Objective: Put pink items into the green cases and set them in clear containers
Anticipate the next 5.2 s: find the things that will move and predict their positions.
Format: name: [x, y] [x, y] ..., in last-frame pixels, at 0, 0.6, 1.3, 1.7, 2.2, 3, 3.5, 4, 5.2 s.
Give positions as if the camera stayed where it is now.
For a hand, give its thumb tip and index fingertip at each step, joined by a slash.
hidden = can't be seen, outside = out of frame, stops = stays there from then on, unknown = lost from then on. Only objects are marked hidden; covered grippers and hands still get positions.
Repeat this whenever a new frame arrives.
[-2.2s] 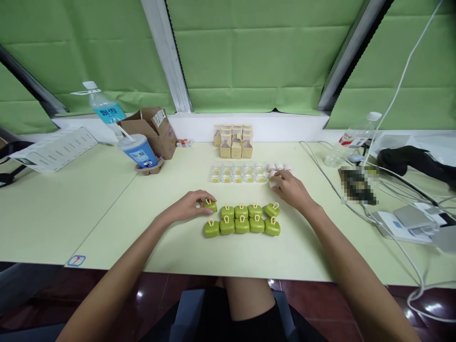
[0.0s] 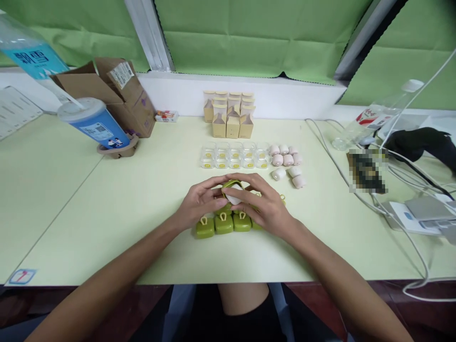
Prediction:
green case with yellow loop: [231, 187] [232, 190] [219, 177] [218, 179] [206, 175] [207, 172] stops
pale pink rounded item: [234, 196] [234, 196] [220, 172] [220, 173] hidden hidden hidden hidden hidden
pale pink rounded item: [279, 174] [279, 174] [279, 174] [279, 174] [279, 174] hidden hidden hidden [288, 161]
left hand: [228, 202]/[234, 180] [228, 200]/[232, 182] [218, 182]/[220, 169] [215, 181]/[216, 168] [210, 181]/[209, 168] [213, 178]/[203, 172] [212, 177]/[204, 170] [203, 164]/[196, 159] [211, 230]/[208, 205]
right hand: [232, 205]/[218, 193] [231, 204]/[221, 192] [229, 211]/[223, 202] [247, 203]/[238, 193] [254, 192]/[243, 192] [255, 189]/[246, 189] [254, 191]/[243, 190] [276, 169]/[267, 168] [283, 164]/[283, 152]

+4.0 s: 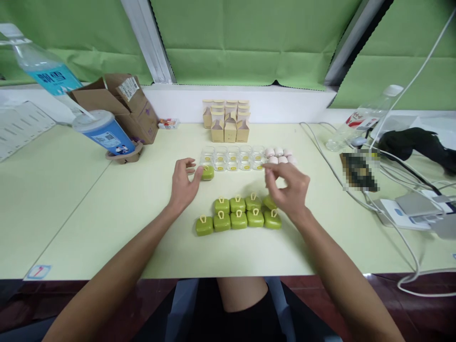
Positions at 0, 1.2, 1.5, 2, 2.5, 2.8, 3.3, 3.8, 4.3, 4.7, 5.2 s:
green case with yellow loop: [204, 226] [206, 225] [195, 196] [233, 186] [230, 196] [231, 196] [232, 193] [239, 191] [236, 194] [237, 194] [238, 189]
pale pink rounded item: hidden [280, 162] [274, 164] [248, 185] [241, 195] [242, 197] [242, 194] [239, 200] [240, 199] [242, 198] [242, 195]
left hand: [203, 167]/[197, 162] [210, 227]/[207, 205] [202, 205]/[207, 188] [243, 202]/[235, 176] [242, 209]/[237, 185] [242, 209]/[237, 186] [242, 207]/[241, 179] [239, 202]/[247, 182] [236, 202]/[245, 185] [236, 202]/[244, 186] [233, 199]/[236, 179]
right hand: [268, 170]/[260, 169] [276, 166]/[275, 154] [271, 170]/[274, 155] [249, 195]/[250, 178] [247, 198]/[242, 188] [248, 198]/[244, 190] [242, 202]/[244, 188] [240, 206]/[229, 198] [238, 208]/[232, 196] [240, 207]/[233, 196] [240, 203]/[233, 189]

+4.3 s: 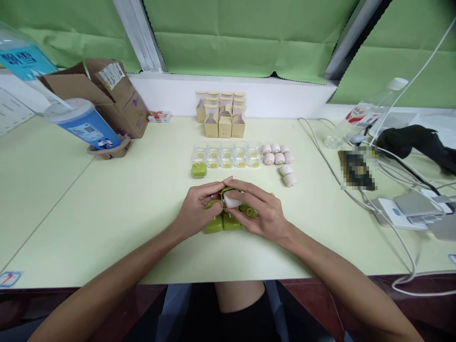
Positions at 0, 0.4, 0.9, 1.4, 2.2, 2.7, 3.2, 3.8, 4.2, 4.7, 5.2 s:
green case with yellow loop: [227, 193] [233, 193] [245, 187] [224, 186] [201, 183] [208, 184] [209, 181] [208, 183] [205, 184] stops
pale pink rounded item: [232, 199] [233, 198] [233, 195] [230, 188] hidden hidden hidden hidden hidden hidden hidden
left hand: [228, 202]/[238, 184] [227, 202]/[236, 184] [224, 198]/[228, 177] [224, 191]/[227, 173] [205, 186]/[192, 184] [209, 186]/[189, 179] [209, 186]/[190, 179] [211, 187]/[193, 176] [208, 186]/[193, 176] [207, 182]/[192, 184] [206, 180]/[193, 181]
right hand: [230, 208]/[222, 196] [232, 207]/[223, 196] [232, 204]/[224, 188] [229, 207]/[223, 184] [239, 202]/[240, 209] [243, 198]/[246, 207] [242, 198]/[245, 207] [243, 197]/[246, 206] [247, 191]/[249, 201] stops

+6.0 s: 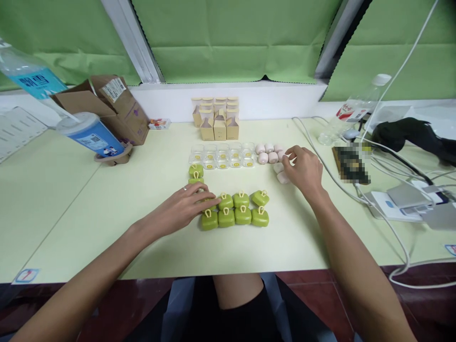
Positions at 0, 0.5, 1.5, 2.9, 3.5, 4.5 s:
green case with yellow loop: [210, 203] [216, 176] [217, 191] [224, 189] [226, 193] [229, 196]
pale pink rounded item: [279, 167] [276, 149] [228, 190] [227, 194] [227, 188] hidden
left hand: [201, 204]/[221, 201] [223, 190]/[216, 168] [229, 205]/[225, 180] [221, 201]/[227, 180] [228, 201]/[229, 179] [219, 194]/[225, 194]
right hand: [285, 157]/[286, 156] [278, 149]/[274, 143] [229, 196]/[227, 185] [229, 200]/[213, 188] [228, 196]/[218, 178] [229, 199]/[219, 186]

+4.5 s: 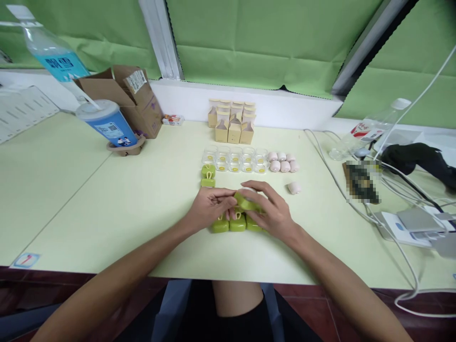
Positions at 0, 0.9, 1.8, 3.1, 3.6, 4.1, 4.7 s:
green case with yellow loop: [246, 200] [228, 170] [226, 172] [222, 171] stops
left hand: [239, 198]/[240, 198] [206, 151]/[205, 145] [204, 167]/[206, 163] [203, 165]/[207, 165] [198, 161]/[201, 165] [221, 193]/[236, 191] [224, 203]/[243, 203]
right hand: [244, 203]/[238, 189] [226, 175]/[220, 165] [225, 178]/[222, 169] [226, 157]/[226, 152] unknown

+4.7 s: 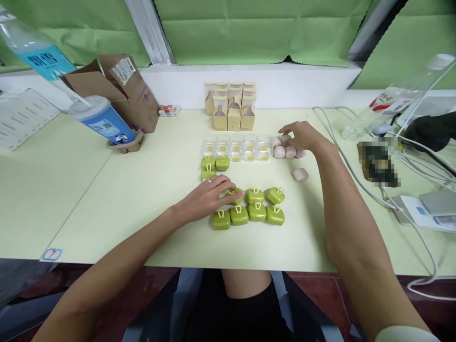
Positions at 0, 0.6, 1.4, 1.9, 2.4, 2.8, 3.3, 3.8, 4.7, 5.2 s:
green case with yellow loop: [236, 197] [225, 176] [222, 189] [225, 186] [233, 180] [234, 180] [233, 180] [233, 180] [229, 185] [235, 187]
pale pink rounded item: [286, 140] [266, 149] [235, 186] [236, 185] [235, 190] [235, 188] [235, 187] [234, 188] [232, 180] hidden
left hand: [226, 195]/[245, 194] [225, 187]/[228, 163] [231, 195]/[225, 178] [234, 199]/[231, 173] [229, 193]/[232, 168] [232, 190]/[232, 171] [232, 189]/[234, 172] [232, 191]/[233, 174] [231, 184]/[229, 172] [231, 181]/[231, 180]
right hand: [287, 141]/[278, 133] [263, 154]/[262, 137] [237, 192]/[235, 178] [234, 197]/[228, 177] [231, 198]/[227, 187] [231, 195]/[229, 187] [230, 194]/[226, 184] [233, 191]/[224, 187] [232, 197]/[224, 177] [236, 191]/[225, 179]

